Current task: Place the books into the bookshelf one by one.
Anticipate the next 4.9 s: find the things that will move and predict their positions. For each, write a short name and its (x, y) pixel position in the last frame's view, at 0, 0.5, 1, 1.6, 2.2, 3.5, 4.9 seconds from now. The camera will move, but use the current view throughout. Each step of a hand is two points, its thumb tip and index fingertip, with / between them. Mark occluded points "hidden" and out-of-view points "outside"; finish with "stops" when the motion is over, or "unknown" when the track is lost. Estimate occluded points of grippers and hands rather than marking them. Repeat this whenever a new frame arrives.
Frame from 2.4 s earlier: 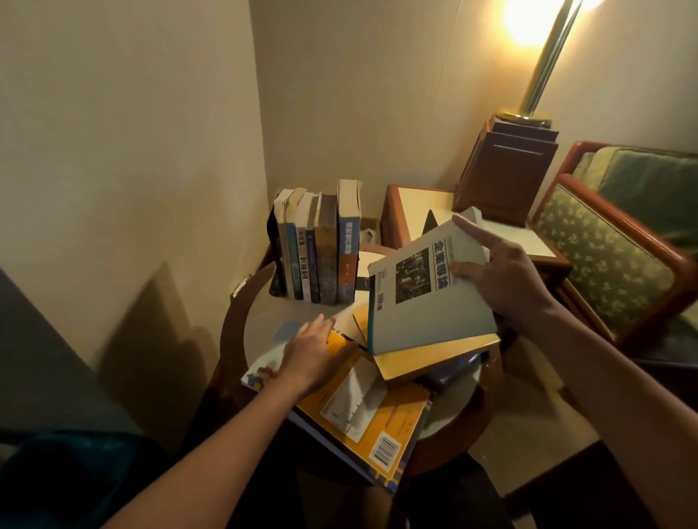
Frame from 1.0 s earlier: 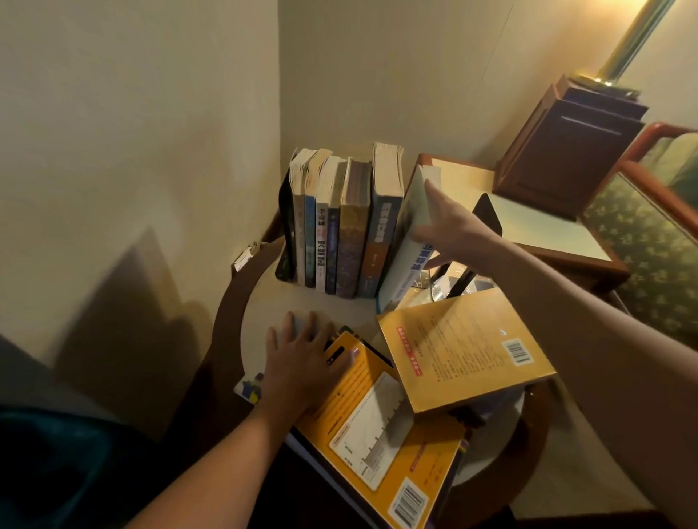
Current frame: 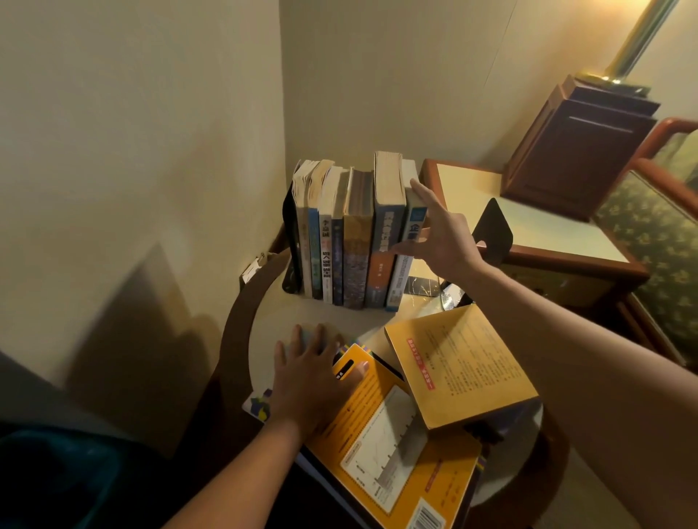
tan-yellow paperback book: (459, 363) (459, 363) (457, 353) (457, 347) (411, 386) (449, 387) (446, 235)
left hand: (363, 364)/(343, 332) (365, 362)/(337, 335) (447, 382)/(420, 338) (456, 360)/(432, 301) (450, 368)/(513, 310) (450, 363)/(460, 319) (373, 372)/(358, 328)
right hand: (395, 247)/(418, 180) (456, 301)/(494, 229) (523, 379)/(534, 340) (519, 389)/(523, 358) (471, 365)/(490, 308) (529, 388)/(529, 339) (474, 210)/(468, 179)

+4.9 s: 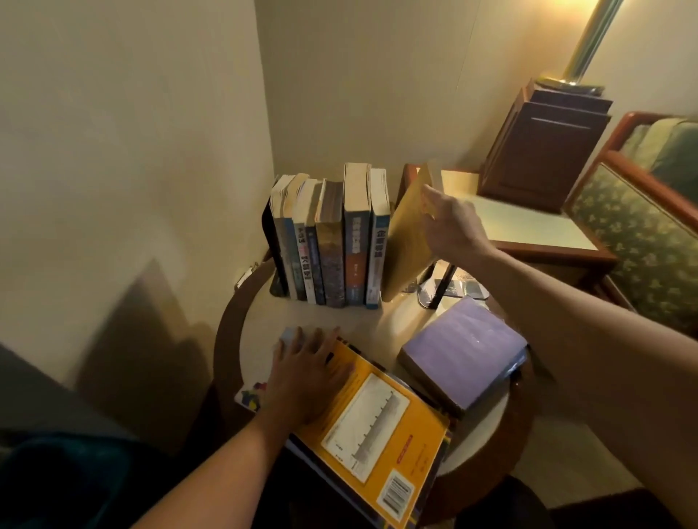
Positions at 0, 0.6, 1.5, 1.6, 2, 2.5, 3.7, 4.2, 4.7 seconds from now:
tan-yellow paperback book: (410, 235) (388, 236) (385, 239) (392, 238) stops
orange book with black spine: (368, 428) (368, 428) (368, 428) (368, 428) (368, 428) (353, 428) (373, 405) (399, 392) (407, 411)
left hand: (351, 361)/(337, 323) (353, 361)/(336, 322) (354, 362)/(338, 324) (352, 362)/(337, 325) (337, 364)/(332, 339) (320, 435)/(284, 394) (320, 397)/(321, 349) (353, 382)/(364, 335) (397, 396)/(366, 334)
right hand: (428, 211)/(422, 184) (387, 242)/(388, 182) (387, 232)/(392, 193) (386, 238)/(394, 192) (376, 331)/(393, 279) (357, 421)/(370, 353) (395, 397)/(412, 337) (426, 394)/(476, 329) (440, 362)/(427, 342)

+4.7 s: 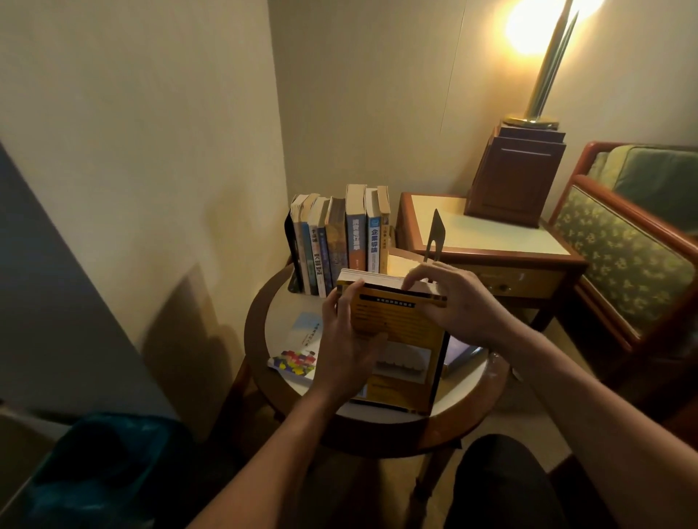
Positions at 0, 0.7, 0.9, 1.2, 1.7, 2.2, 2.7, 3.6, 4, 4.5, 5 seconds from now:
orange book with black spine: (394, 344) (409, 344) (421, 315) (444, 276) (424, 228) (402, 240) (394, 237) stops
thick purple book with blue spine: (460, 350) (460, 350) (460, 350) (460, 350) (460, 350) (460, 350) (460, 350) (460, 350) (460, 350) (447, 328) (447, 331)
left hand: (385, 330)/(360, 280) (390, 310)/(363, 262) (401, 309)/(384, 268) (363, 313)/(343, 288) (344, 336)/(326, 310) (342, 327)/(327, 303) (343, 327)/(329, 304) (342, 329)/(328, 304) (346, 329)/(330, 305) (444, 341)/(426, 307) (445, 344)/(425, 310)
right hand: (414, 301)/(402, 283) (407, 300)/(382, 271) (437, 272)/(418, 237) (465, 239)/(457, 203) (449, 202)/(446, 172) (405, 210)/(403, 185) (382, 238)/(393, 201) (387, 247)/(400, 201) (428, 293)/(439, 243) (458, 319)/(479, 291) (457, 322)/(477, 291)

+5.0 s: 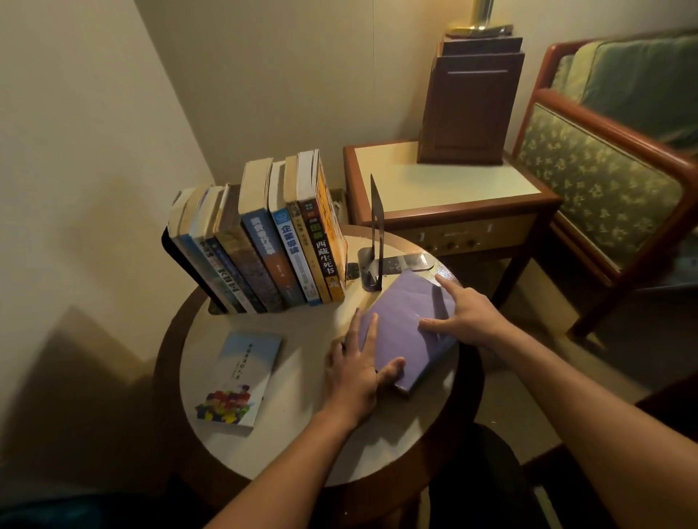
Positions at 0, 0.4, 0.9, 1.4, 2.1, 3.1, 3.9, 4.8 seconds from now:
thick purple book with blue spine: (407, 329) (407, 329) (395, 336) (340, 366) (340, 373) (337, 383) (369, 325) (353, 243)
left hand: (402, 358)/(375, 313) (400, 362)/(372, 316) (388, 373)/(351, 309) (326, 321)/(300, 284) (322, 317)/(324, 300) (289, 348)/(285, 318) (266, 371)/(254, 340) (263, 367)/(254, 338)
right hand: (416, 322)/(436, 273) (419, 322)/(441, 275) (407, 337)/(409, 263) (311, 350)/(333, 284) (327, 309)/(318, 296) (276, 360)/(269, 304) (351, 290)/(338, 274) (327, 216)/(320, 189)

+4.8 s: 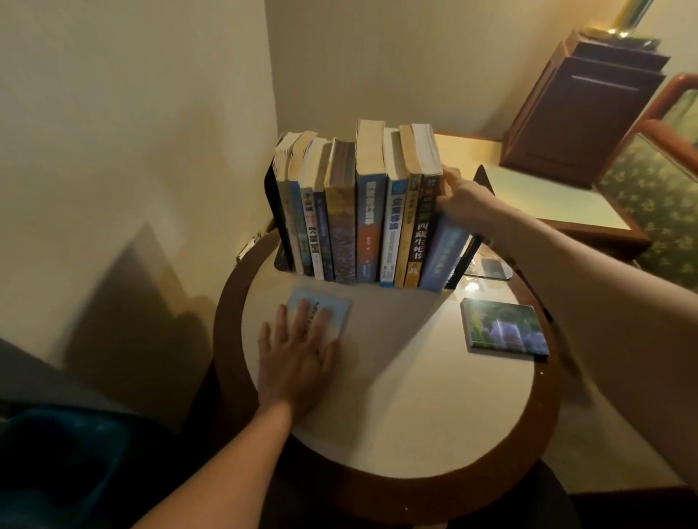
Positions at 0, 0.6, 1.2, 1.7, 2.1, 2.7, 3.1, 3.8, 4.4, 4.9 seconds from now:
small light-blue book with colorful cover picture: (312, 330) (312, 330) (315, 330) (366, 364) (398, 380) (445, 358) (494, 269) (456, 250) (452, 248) (450, 250)
left hand: (335, 339)/(325, 305) (334, 337)/(324, 304) (339, 341)/(307, 298) (384, 400)/(360, 328) (419, 432)/(397, 348) (441, 420)/(415, 349) (406, 379)/(372, 323) (402, 344)/(367, 299) stops
right hand: (437, 199)/(434, 168) (443, 205)/(448, 191) (421, 287)/(443, 269) (385, 376)/(393, 334) (422, 385)/(423, 346) (481, 362)/(472, 331) (522, 288)/(526, 241) (458, 255)/(461, 204) (454, 259)/(468, 204) (488, 312)/(500, 287)

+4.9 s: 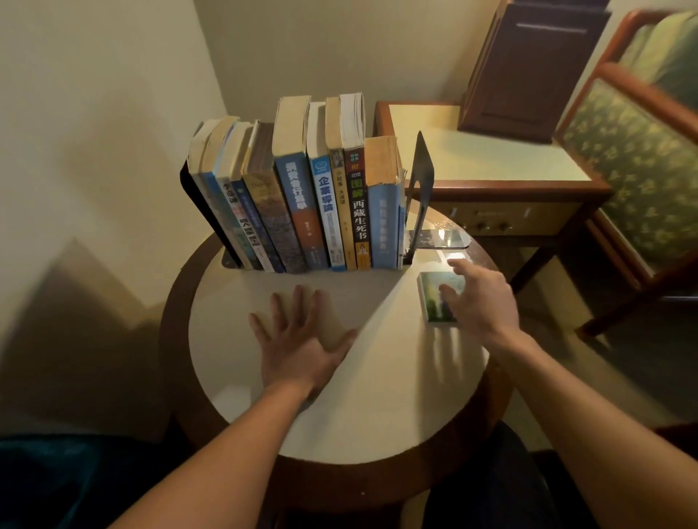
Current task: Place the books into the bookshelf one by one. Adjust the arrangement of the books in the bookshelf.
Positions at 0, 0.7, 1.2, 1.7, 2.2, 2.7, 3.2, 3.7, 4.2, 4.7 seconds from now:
small green book with waterfall cover: (447, 298) (457, 296) (447, 285) (433, 278) (422, 213) (410, 231) (409, 232) (411, 244) stops
left hand: (353, 329)/(317, 287) (353, 330)/(317, 286) (352, 329)/(317, 286) (353, 329)/(317, 287) (356, 329)/(316, 285) (353, 326)/(313, 284) (349, 335)/(314, 289) (252, 296)/(177, 212) (205, 225)/(163, 203) (228, 185)/(198, 185)
right hand: (440, 284)/(451, 256) (440, 296)/(488, 282) (435, 297)/(464, 273) (443, 278)/(441, 256) (430, 219)/(427, 198) (408, 228)/(405, 197) (408, 240)/(405, 197) (339, 238)/(327, 146) (234, 196)/(237, 141) (193, 149)/(198, 114)

